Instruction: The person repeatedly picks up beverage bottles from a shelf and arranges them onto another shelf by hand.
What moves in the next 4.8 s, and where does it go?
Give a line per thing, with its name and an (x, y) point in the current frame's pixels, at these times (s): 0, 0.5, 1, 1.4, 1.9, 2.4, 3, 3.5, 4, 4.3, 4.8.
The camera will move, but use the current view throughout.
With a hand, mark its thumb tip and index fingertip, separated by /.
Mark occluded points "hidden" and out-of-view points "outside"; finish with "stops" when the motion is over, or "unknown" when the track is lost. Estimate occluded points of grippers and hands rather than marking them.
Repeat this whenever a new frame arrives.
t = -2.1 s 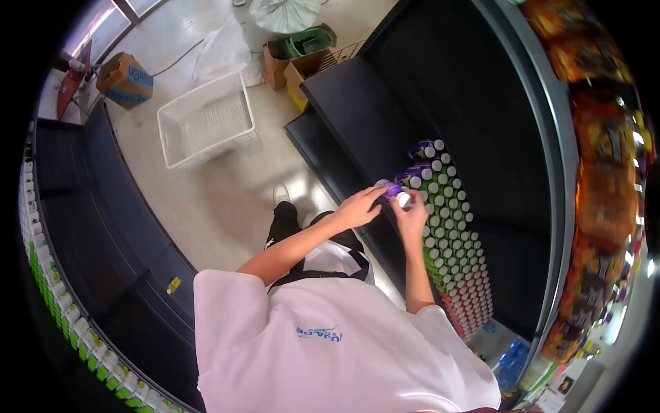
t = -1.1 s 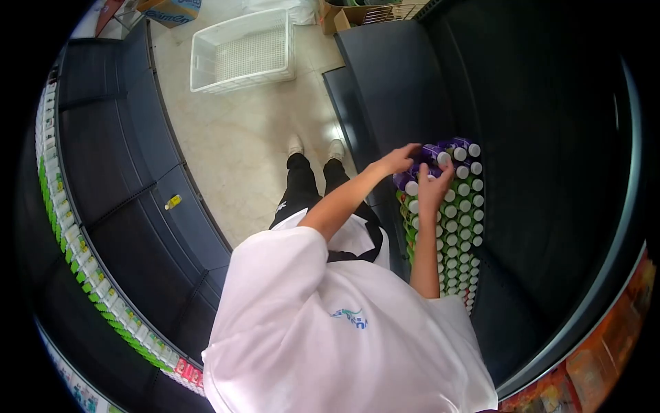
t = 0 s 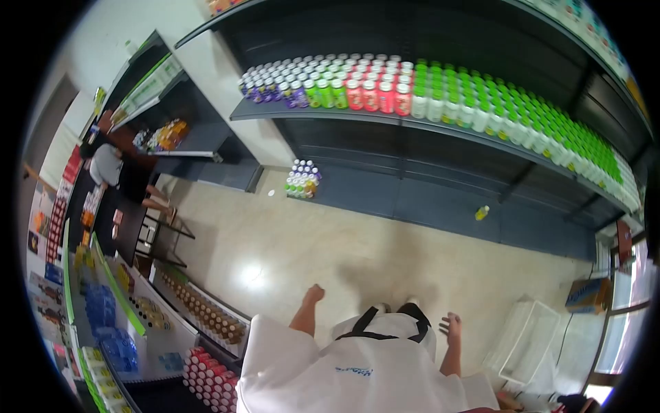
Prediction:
purple drink bottle with white cap: (288, 96) (288, 96) (288, 96) (288, 96) (288, 96) (320, 176) (332, 310) (391, 352) (408, 396) outside outside
left hand: (319, 288)/(318, 292) (337, 271)/(337, 275) (327, 178)/(328, 173) (279, 103)/(272, 98) (287, 103)/(280, 96) (306, 182)/(313, 168) (318, 309)/(340, 313) (382, 347)/(398, 356) (415, 386)/(422, 398) outside outside
right hand: (450, 314)/(449, 313) (432, 254)/(434, 257) (356, 164)/(356, 162) (288, 113)/(288, 108) (271, 96)/(278, 86) (314, 158)/(324, 163) (338, 311)/(340, 328) (398, 353)/(392, 366) (414, 400)/(403, 405) outside outside

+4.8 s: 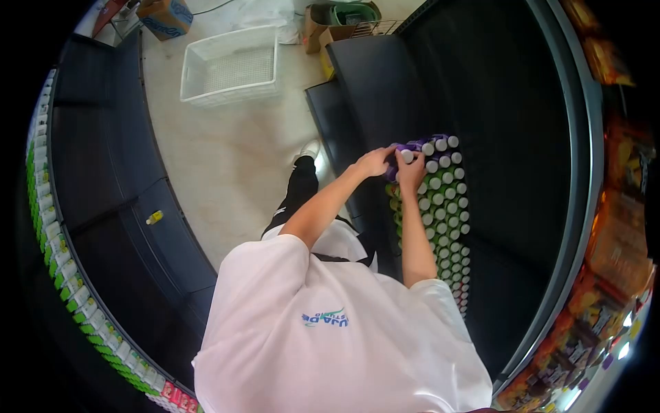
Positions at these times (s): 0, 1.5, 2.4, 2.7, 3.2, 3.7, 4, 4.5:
left hand: (387, 162)/(396, 141) (284, 294)/(284, 294) (306, 358)/(307, 352) (289, 371)/(290, 366) outside outside outside outside
right hand: (397, 150)/(411, 154) (351, 219)/(353, 218) (257, 337)/(255, 332) (252, 330)/(254, 326) outside outside outside outside

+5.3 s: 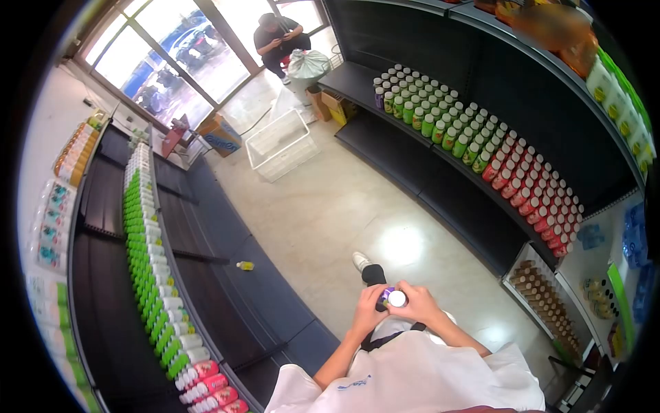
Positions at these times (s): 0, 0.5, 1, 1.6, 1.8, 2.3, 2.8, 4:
purple drink bottle with white cap: (392, 297) (361, 186) (363, 123) (367, 91) stops
left hand: (388, 307)/(386, 286) (360, 200)/(352, 176) (359, 133)/(355, 122) (363, 100)/(364, 95) (367, 101)/(367, 95) (364, 103)/(369, 100) (297, 154)/(298, 157) (445, 266)/(448, 266)
right hand: (388, 305)/(396, 291) (354, 187)/(361, 177) (357, 121)/(365, 116) (362, 89)/(367, 85) (363, 89)/(368, 84) (363, 85)/(369, 78) (354, 110)/(355, 110) (348, 231)/(349, 231)

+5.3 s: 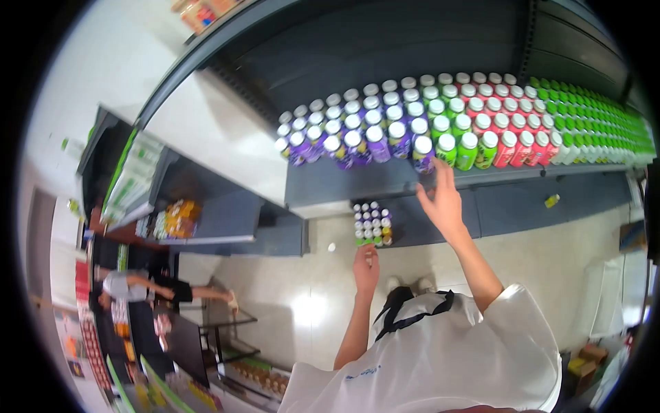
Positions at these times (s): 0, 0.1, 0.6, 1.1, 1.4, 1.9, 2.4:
purple drink bottle with white cap: (423, 154) (423, 155) (427, 188) (466, 334) (485, 376) (505, 394) outside
left hand: (375, 252)/(373, 247) (388, 226)/(386, 218) (419, 207)/(411, 177) (458, 344)/(479, 335) (481, 384)/(496, 387) (509, 398)/(518, 402) (566, 409)/(572, 408)
right hand: (421, 188)/(435, 161) (415, 171)/(430, 143) (416, 188)/(432, 184) (476, 341)/(481, 347) (494, 391)/(495, 398) (521, 402)/(518, 408) outside

